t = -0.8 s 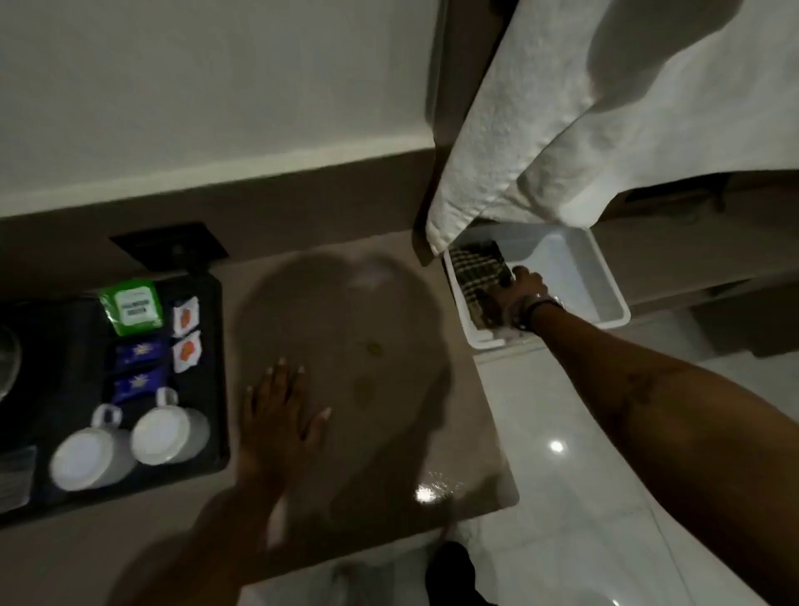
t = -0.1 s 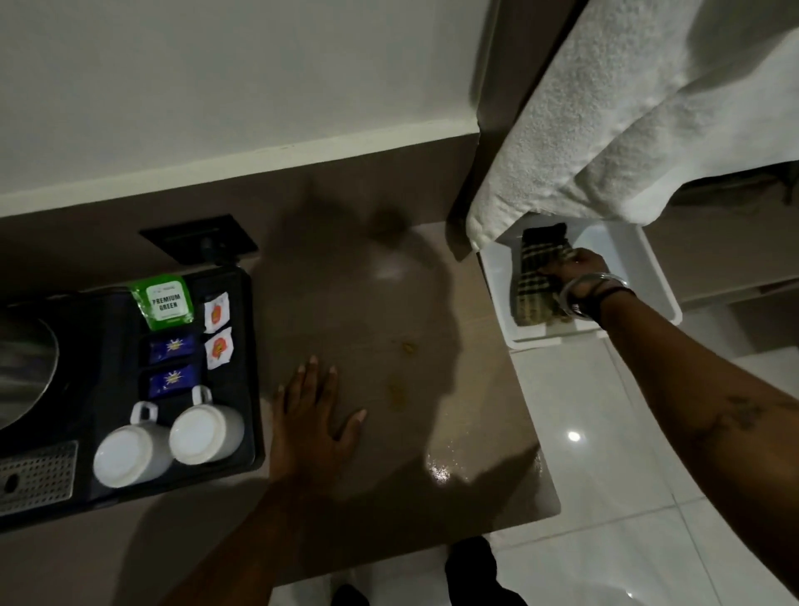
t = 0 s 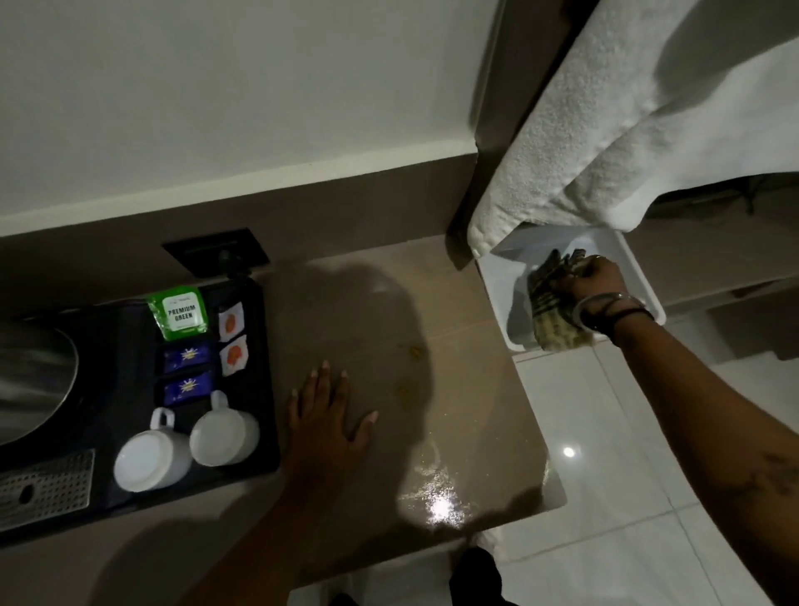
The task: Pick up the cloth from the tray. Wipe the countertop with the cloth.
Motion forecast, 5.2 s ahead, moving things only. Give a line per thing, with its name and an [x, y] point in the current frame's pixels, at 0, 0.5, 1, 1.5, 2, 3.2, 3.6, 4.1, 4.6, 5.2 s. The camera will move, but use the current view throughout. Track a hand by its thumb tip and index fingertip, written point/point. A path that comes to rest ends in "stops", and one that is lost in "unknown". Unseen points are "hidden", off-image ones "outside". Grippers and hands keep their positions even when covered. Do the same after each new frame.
checkered cloth: [558, 301] [466, 415] [435, 442] [379, 316] [408, 316] [431, 292] [405, 457] [368, 434] [345, 377] [337, 357]
left hand: [371, 413]/[343, 380] [344, 500]/[338, 440] [337, 521]/[333, 451] [343, 517]/[336, 447] [340, 518]/[332, 448] [342, 513]/[333, 442] [339, 520]/[331, 446] [343, 525]/[337, 448] [339, 531]/[344, 467] [341, 530]/[347, 476]
right hand: [554, 280]/[566, 282] [416, 443]/[447, 416] [397, 478]/[438, 423] [351, 361]/[375, 315] [373, 339]/[402, 301] [398, 293]/[433, 268] [390, 492]/[406, 440] [360, 460]/[384, 413] [330, 412]/[346, 368] [321, 393]/[337, 346]

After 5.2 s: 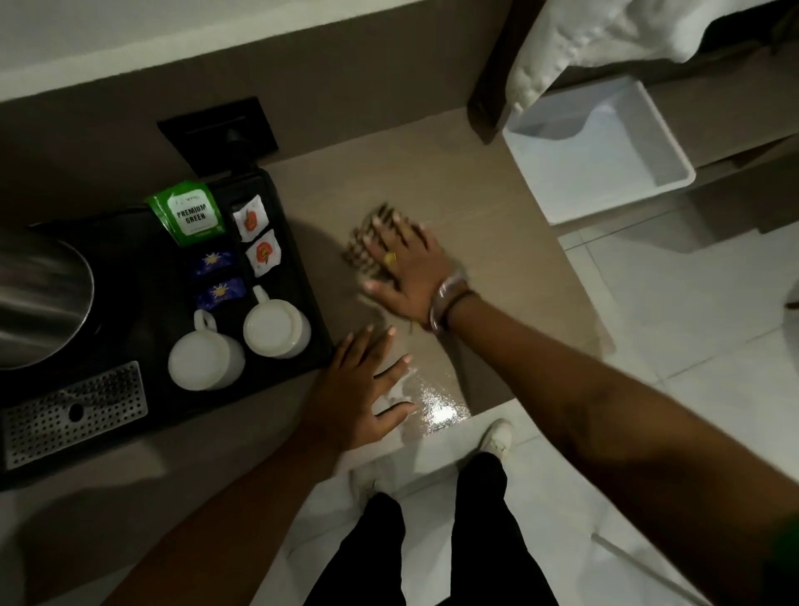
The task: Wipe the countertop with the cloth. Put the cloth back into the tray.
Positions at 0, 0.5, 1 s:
checkered cloth: [377, 244] [511, 314] [594, 172]
left hand: [411, 404]/[405, 358] [412, 399]/[403, 365] [464, 231]/[426, 219]
right hand: [368, 280]/[373, 236] [519, 335]/[540, 305] [607, 155]/[603, 147]

